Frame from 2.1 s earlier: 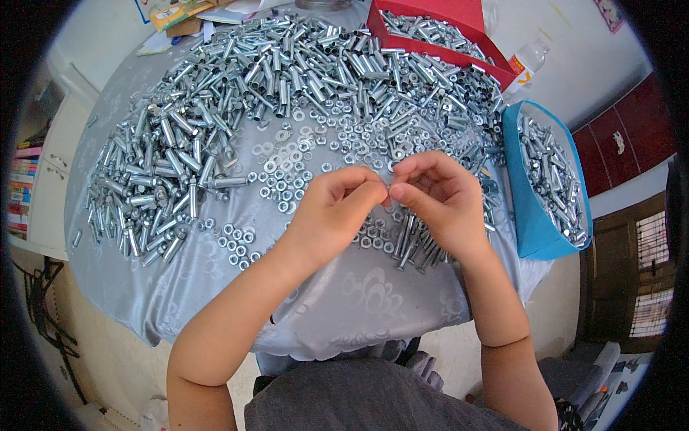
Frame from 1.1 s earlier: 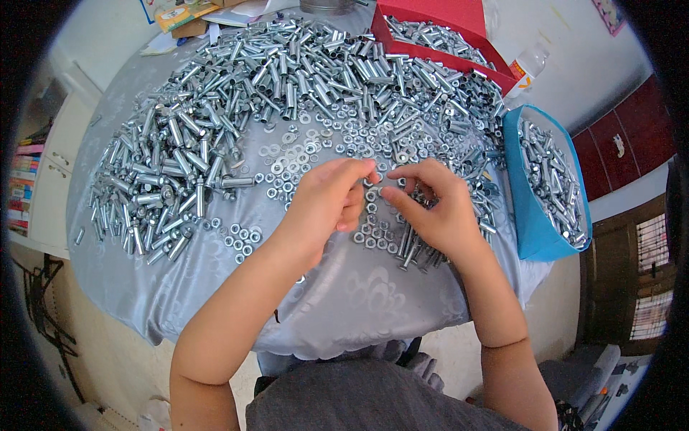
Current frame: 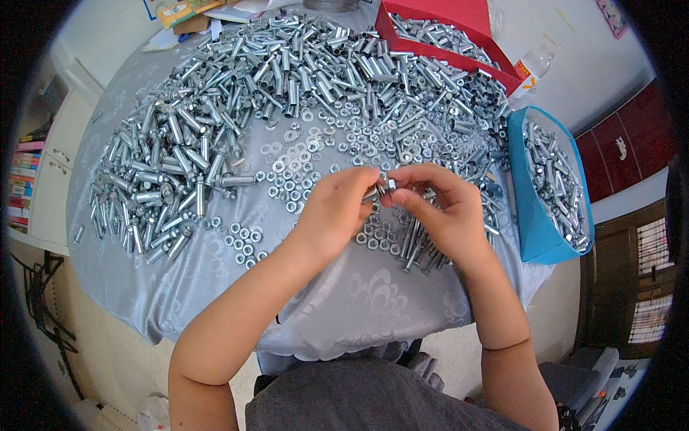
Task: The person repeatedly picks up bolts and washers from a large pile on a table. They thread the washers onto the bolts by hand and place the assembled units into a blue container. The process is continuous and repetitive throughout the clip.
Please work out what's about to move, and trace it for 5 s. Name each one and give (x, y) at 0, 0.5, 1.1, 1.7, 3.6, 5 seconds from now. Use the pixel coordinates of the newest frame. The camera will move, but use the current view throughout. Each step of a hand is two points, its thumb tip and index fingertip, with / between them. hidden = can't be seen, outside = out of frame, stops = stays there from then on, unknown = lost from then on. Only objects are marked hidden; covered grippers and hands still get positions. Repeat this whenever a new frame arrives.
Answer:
silver sleeve anchor bolt: (375, 191) (375, 193) (384, 200) (383, 204) (401, 196) (216, 246)
silver hex nut: (391, 184) (393, 194) (398, 203) (396, 206) hidden (221, 265)
left hand: (374, 169)/(386, 195) (379, 168)/(376, 186) (382, 171)/(377, 186) (383, 173)/(381, 189) (403, 199)/(387, 223) (401, 263)/(392, 241)
right hand: (396, 197)/(395, 176) (401, 207)/(400, 195) (398, 215)/(402, 192) (398, 222)/(402, 197) (440, 163)/(435, 191) (474, 150)/(477, 157)

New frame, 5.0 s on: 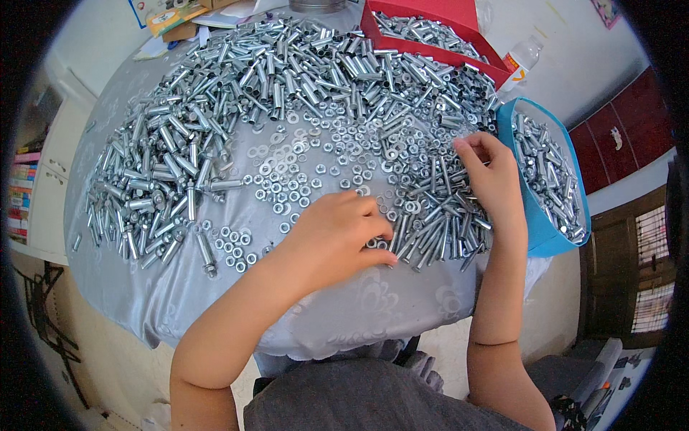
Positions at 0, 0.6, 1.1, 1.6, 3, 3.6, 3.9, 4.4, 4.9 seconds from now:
silver threaded bolt: hidden hidden hidden (359, 188) (366, 188) (369, 195) (374, 197) (308, 146) (310, 142)
silver metal sleeve: hidden hidden hidden hidden (385, 187) (379, 195) (381, 197) (307, 147) (310, 142)
left hand: (391, 262)/(381, 240) (389, 246)/(377, 235) (370, 209)/(362, 202) (355, 163)/(342, 170) (378, 171)/(360, 190) (371, 175)/(372, 201) (378, 179)/(376, 209) (299, 130)/(287, 175) (296, 127)/(292, 166)
right hand: (461, 145)/(465, 152) (458, 147)/(485, 136) (430, 163)/(459, 137) (421, 178)/(412, 155) (385, 201)/(390, 170) (380, 209)/(390, 198) (382, 212)/(394, 198) (378, 191)/(379, 183) (373, 198)/(372, 189)

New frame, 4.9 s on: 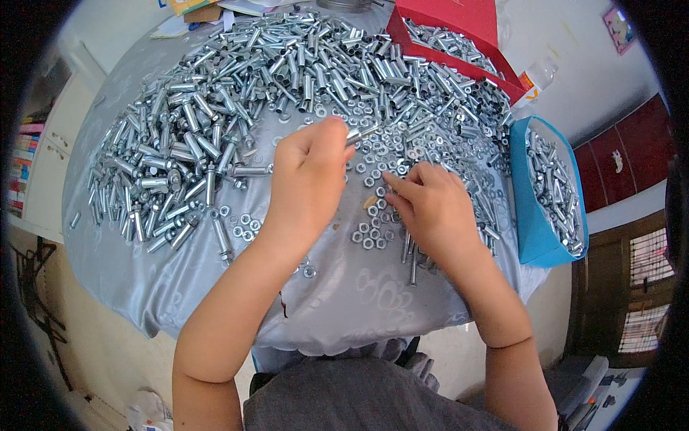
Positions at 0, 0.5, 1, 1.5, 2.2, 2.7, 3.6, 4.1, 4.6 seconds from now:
silver threaded bolt: (351, 137) (364, 149) (377, 161) (381, 163) (380, 164) (373, 165) (365, 178) (343, 172) (345, 172)
silver metal sleeve: (351, 137) (366, 148) (378, 161) (382, 163) (381, 164) (373, 165) (361, 179) (341, 173) (343, 172)
flat silver washer: hidden hidden hidden hidden hidden (396, 177) (410, 167) (399, 160) hidden
left hand: (338, 120)/(330, 158) (355, 128)/(346, 171) (373, 138)/(354, 183) (379, 142)/(357, 185) (379, 145)/(363, 184) (366, 151)/(356, 189) (403, 155)/(398, 195) (389, 153)/(396, 175) (388, 158)/(390, 177)
right hand: (395, 198)/(394, 189) (396, 198)/(395, 191) (392, 210)/(385, 194) (382, 207)/(375, 192) (380, 203)/(381, 194) (401, 183)/(403, 172) (406, 180)/(402, 164) (401, 212)/(401, 200) (400, 208)/(402, 200)

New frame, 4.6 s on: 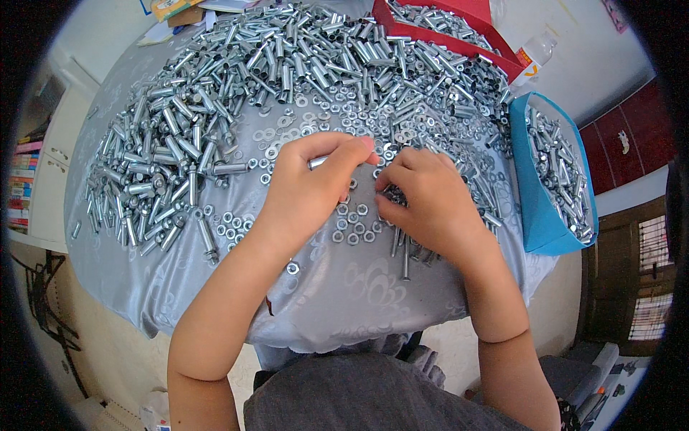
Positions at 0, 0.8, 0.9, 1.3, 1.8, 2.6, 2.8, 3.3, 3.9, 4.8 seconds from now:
silver threaded bolt: (322, 162) (329, 168) (328, 169) (324, 166) (332, 171) (353, 162) (357, 159) (332, 174) (333, 178) (341, 167)
silver metal sleeve: (320, 163) (327, 169) (327, 170) (323, 166) (331, 171) (330, 172) (330, 173) (329, 174) (332, 178) (338, 166)
small silver lock washer: (379, 191) (389, 159) (387, 162) (383, 158) hidden hidden hidden hidden hidden hidden
silver hex nut: hidden hidden hidden hidden hidden (384, 213) (380, 206) (405, 170) (404, 186) hidden
left hand: (366, 144)/(373, 164) (376, 149)/(377, 176) (375, 150)/(377, 174) (373, 146)/(372, 173) (380, 154)/(388, 174) (355, 134)/(354, 152) (350, 137)/(352, 153) (381, 175)/(382, 187) (389, 173)/(385, 195) (392, 170)/(392, 171)
right hand: (389, 197)/(392, 188) (399, 156)/(392, 150) (396, 157)/(389, 151) (391, 162)/(389, 145) (388, 178)/(387, 157) (401, 223)/(409, 206) (398, 212)/(404, 200) (408, 177)/(414, 167) (403, 186)/(401, 175) (396, 188)/(398, 165)

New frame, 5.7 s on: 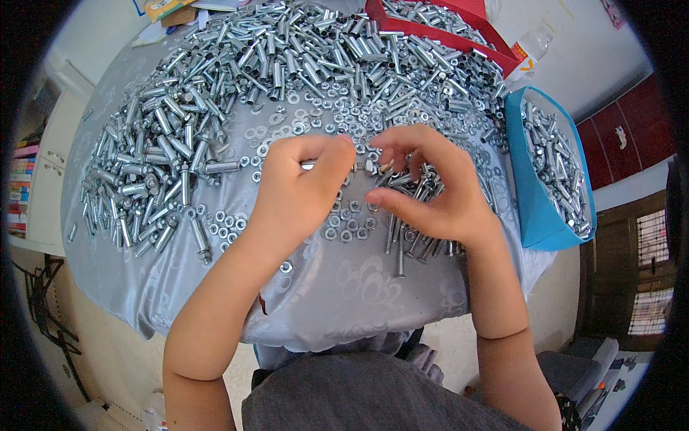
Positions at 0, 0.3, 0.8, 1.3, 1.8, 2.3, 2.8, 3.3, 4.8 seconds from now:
silver threaded bolt: (314, 164) (321, 170) (320, 172) (318, 171) (322, 175) (323, 175) (325, 179) hidden hidden
silver metal sleeve: (310, 164) (317, 170) (316, 172) (315, 171) (318, 175) (321, 175) (323, 179) hidden hidden
silver hex nut: (370, 164) (373, 175) (378, 174) (372, 180) (377, 183) (376, 185) (375, 185) hidden hidden
left hand: (349, 147)/(346, 174) (356, 155)/(348, 181) (356, 154)/(345, 188) (353, 157)/(341, 189) (356, 158)/(342, 190) (358, 160)/(341, 193) (359, 158)/(346, 194) (369, 175)/(348, 185) (381, 194)/(378, 179)
right hand: (377, 192)/(380, 156) (378, 193)/(381, 161) (372, 203)/(379, 171) (372, 198)/(383, 170) (375, 201)/(385, 170) (376, 202)/(384, 174) (368, 203)/(372, 179) (383, 169)/(401, 225) (500, 90)/(493, 116)

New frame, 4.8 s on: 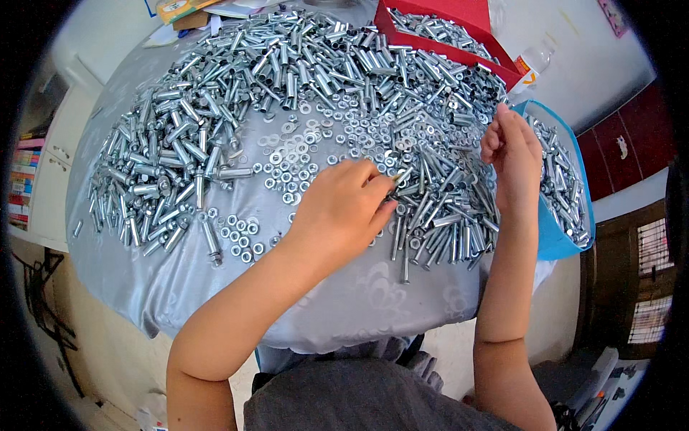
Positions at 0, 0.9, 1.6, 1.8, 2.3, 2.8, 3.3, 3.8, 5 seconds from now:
silver threaded bolt: hidden hidden (378, 143) (356, 129) (368, 147) (397, 147) (397, 148) (379, 166) (357, 150)
silver metal sleeve: hidden (468, 177) (427, 144) (409, 152) (401, 161) (425, 146) (403, 146) (383, 167) (360, 149)
left hand: (389, 203)/(385, 189) (390, 198)/(379, 191) (376, 157)/(374, 155) (375, 146)/(375, 138) (381, 165)/(380, 156) (366, 135)/(390, 156) (376, 146)/(380, 152) (368, 138)/(366, 188) (347, 131)/(341, 169)
right hand: (502, 105)/(495, 131) (469, 185)/(472, 174) (437, 137)/(429, 129) (419, 148)/(413, 139) (407, 161)/(406, 149) (418, 154)/(421, 135) (424, 153)/(420, 131) (402, 174)/(403, 157) (410, 176)/(403, 161)

